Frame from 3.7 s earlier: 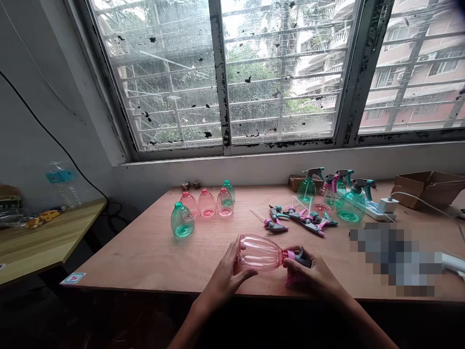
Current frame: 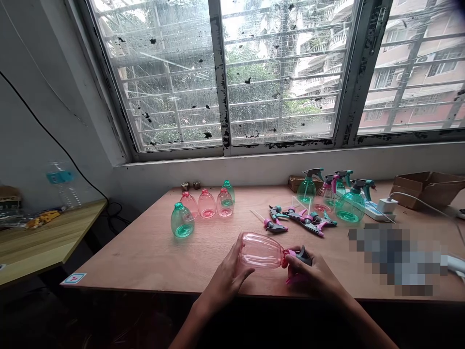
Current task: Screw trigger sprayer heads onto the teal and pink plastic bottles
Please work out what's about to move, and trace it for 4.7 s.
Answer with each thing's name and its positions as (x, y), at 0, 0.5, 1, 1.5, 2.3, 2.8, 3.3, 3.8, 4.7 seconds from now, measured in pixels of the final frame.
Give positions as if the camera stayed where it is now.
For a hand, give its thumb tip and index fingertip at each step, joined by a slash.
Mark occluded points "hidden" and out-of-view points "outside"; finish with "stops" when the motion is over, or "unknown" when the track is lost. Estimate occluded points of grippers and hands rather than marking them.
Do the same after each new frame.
left hand: (254, 271)/(243, 235) (255, 270)/(244, 234) (255, 271)/(245, 236) (255, 271)/(246, 238) (251, 265)/(244, 241) (254, 274)/(242, 234) (253, 269)/(245, 235) (252, 266)/(252, 248) (253, 275)/(239, 235)

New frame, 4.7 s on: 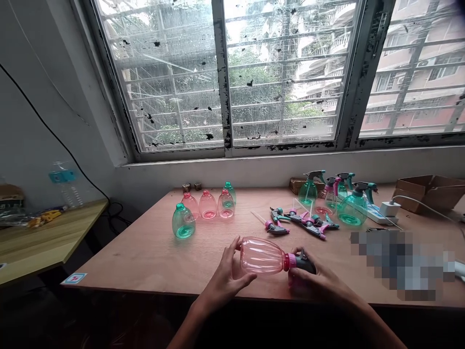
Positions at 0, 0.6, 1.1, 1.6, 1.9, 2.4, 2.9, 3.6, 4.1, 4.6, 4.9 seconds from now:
pink plastic bottle: (262, 255) (351, 207) (346, 215) stops
gray and pink trigger sprayer head: (302, 264) (385, 200) (347, 202) (352, 196) (356, 192) stops
teal plastic bottle: (184, 223) (184, 223) (184, 223) (184, 223) (184, 223) (185, 220) (236, 245) (244, 247) (250, 250) (255, 255) (255, 256)
gray and pink trigger sprayer head: (277, 229) (277, 229) (277, 229) (277, 229) (277, 229) (277, 229) (286, 247) (329, 237) (346, 237) (299, 259) (297, 259)
left hand: (255, 277)/(241, 237) (256, 275)/(257, 251) (255, 275)/(257, 252) (256, 275)/(257, 253) (256, 275)/(257, 252) (194, 219)/(174, 204) (238, 254)/(227, 227) (243, 261)/(242, 233) (245, 265)/(245, 237) (249, 271)/(252, 245) (256, 278)/(243, 238)
right hand: (293, 265)/(292, 257) (365, 202)/(377, 198) (344, 208)/(345, 208) unknown

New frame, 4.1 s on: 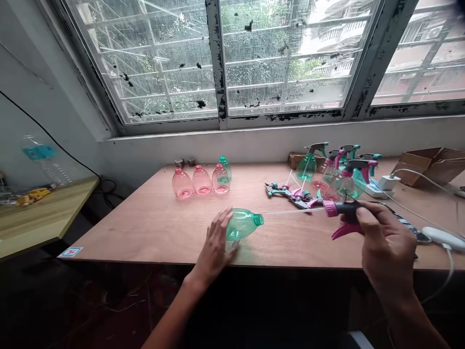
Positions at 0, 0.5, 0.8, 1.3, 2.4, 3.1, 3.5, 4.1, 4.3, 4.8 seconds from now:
teal plastic bottle: (240, 225) (245, 230) stops
gray and pink trigger sprayer head: (344, 213) (290, 236) (288, 236) (288, 238) stops
left hand: (235, 238)/(236, 213) (239, 243)/(243, 221) (246, 250)/(233, 214) (245, 244)/(231, 208) (248, 250)/(231, 210) (247, 249)/(229, 210) (248, 250)/(231, 211) (246, 248)/(228, 209) (248, 251)/(229, 210) (245, 246)/(230, 210)
right hand: (356, 209)/(348, 206) (279, 233)/(280, 224) (276, 233)/(279, 229) (275, 233)/(275, 231) stops

